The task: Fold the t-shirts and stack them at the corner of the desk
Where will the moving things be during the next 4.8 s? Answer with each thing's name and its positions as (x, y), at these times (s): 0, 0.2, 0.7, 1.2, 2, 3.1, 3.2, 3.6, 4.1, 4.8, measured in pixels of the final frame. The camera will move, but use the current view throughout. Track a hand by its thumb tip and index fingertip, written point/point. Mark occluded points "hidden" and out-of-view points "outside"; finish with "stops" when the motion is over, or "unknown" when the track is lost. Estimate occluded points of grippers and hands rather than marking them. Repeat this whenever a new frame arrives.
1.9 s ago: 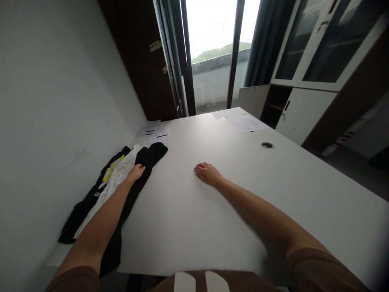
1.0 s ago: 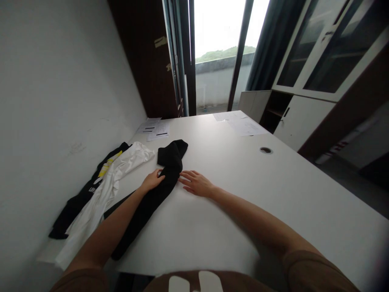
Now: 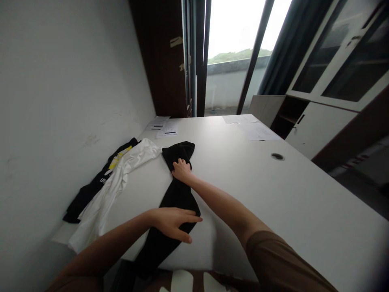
black t-shirt with pink lettering: (177, 197) (178, 195) (193, 182) (193, 189) (196, 180) (196, 169) (196, 169) (198, 170) (195, 177) (195, 190)
left hand: (191, 245)/(204, 219) (193, 233)/(204, 214) (205, 199)/(214, 192) (185, 159)/(182, 152) (180, 158)/(180, 158) (163, 148)/(159, 145) (166, 151)/(160, 146) (190, 176)/(201, 172) (164, 186)/(166, 188) (180, 244)/(191, 232)
right hand: (173, 172)/(174, 168) (178, 161)/(177, 161) (224, 154)/(224, 155) (208, 161)/(208, 152) (208, 156)/(208, 152) unknown

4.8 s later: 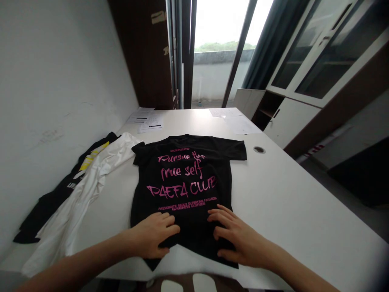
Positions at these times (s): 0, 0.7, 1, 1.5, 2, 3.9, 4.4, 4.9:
white t-shirt: (86, 187) (86, 187) (86, 187) (86, 187) (86, 187) (94, 168) (92, 173) (89, 180)
left hand: (166, 251)/(178, 236) (162, 213)/(162, 216) (166, 158)/(167, 158) (164, 144)/(161, 144) (162, 139)/(161, 138) (143, 140)/(142, 143) unknown
right hand: (219, 256)/(210, 242) (237, 210)/(240, 217) (216, 158)/(217, 162) (195, 142)/(198, 138) (197, 140)/(199, 139) (235, 150)/(238, 147) stops

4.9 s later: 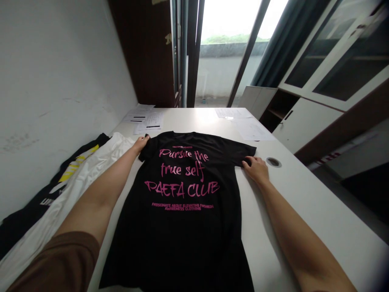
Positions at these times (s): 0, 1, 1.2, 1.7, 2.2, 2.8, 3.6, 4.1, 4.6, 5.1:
black t-shirt with pink lettering: (182, 195) (182, 195) (181, 196) (181, 196) (181, 196) (180, 197) (179, 202) (179, 205) (179, 211) (178, 216)
left hand: (154, 139)/(151, 141) (137, 147)/(135, 143) (127, 144)/(128, 140) (127, 151)/(122, 149) (124, 144)/(121, 141) (145, 167)/(139, 171) (135, 181)/(129, 176) (120, 198)/(121, 187) (139, 231)/(144, 219) outside
right hand: (243, 161)/(246, 158) (244, 161)/(246, 157) (244, 161)/(246, 158) (243, 161)/(246, 157) (244, 161)/(246, 157) (234, 169)/(234, 168) (250, 229)/(250, 232) (263, 249)/(265, 257) outside/(261, 263) outside

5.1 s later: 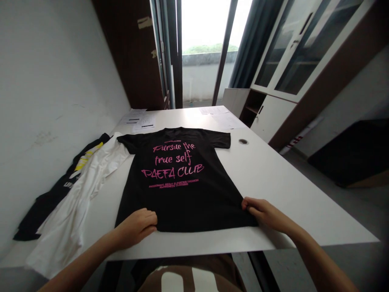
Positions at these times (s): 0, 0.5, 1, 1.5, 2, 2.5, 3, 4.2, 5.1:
left hand: (155, 227)/(151, 230) (160, 173)/(160, 174) (161, 148)/(155, 144) (157, 142)/(153, 139) (150, 135)/(146, 135) (144, 137)/(141, 136) (144, 138)/(144, 137) (163, 131)/(161, 130) (186, 145)/(186, 140)
right hand: (249, 210)/(246, 213) (215, 163)/(212, 163) (200, 145)/(202, 141) (204, 143)/(205, 139) (205, 144)/(206, 140) (207, 144)/(208, 140) (207, 147)/(208, 143) (223, 137)/(228, 134) (223, 136)/(221, 134)

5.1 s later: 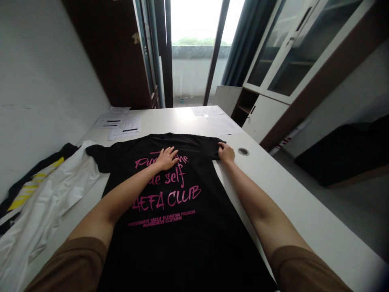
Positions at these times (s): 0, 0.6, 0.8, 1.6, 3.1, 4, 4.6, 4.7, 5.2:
black t-shirt with pink lettering: (165, 206) (162, 204) (164, 207) (167, 208) (148, 214) (148, 221) (155, 212) stops
left hand: (177, 158)/(177, 150) (235, 255)/(239, 227) (249, 287)/(254, 252) (257, 268)/(257, 265) outside (176, 210)/(179, 207) (173, 155)/(169, 148) (171, 154)/(166, 148) (157, 147)/(152, 143)
right hand: (220, 147)/(218, 143) (224, 146)/(220, 144) (227, 145)/(223, 143) (224, 145)/(223, 138) (145, 142)/(149, 134) (191, 187)/(188, 180) (196, 210)/(189, 204) (196, 211)/(190, 204) (200, 212)/(195, 206)

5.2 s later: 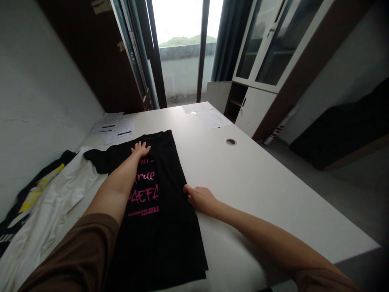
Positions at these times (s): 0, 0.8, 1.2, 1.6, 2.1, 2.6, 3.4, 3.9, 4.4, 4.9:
left hand: (151, 146)/(146, 143) (138, 153)/(136, 149) (143, 145)/(137, 138) unknown
right hand: (191, 197)/(186, 193) (172, 183)/(170, 171) (170, 171)/(168, 162) (170, 171)/(169, 163) (171, 171)/(169, 163) (171, 169)/(170, 161) (167, 143)/(168, 138) (169, 139)/(168, 137) (173, 137)/(172, 135) (152, 152)/(152, 148)

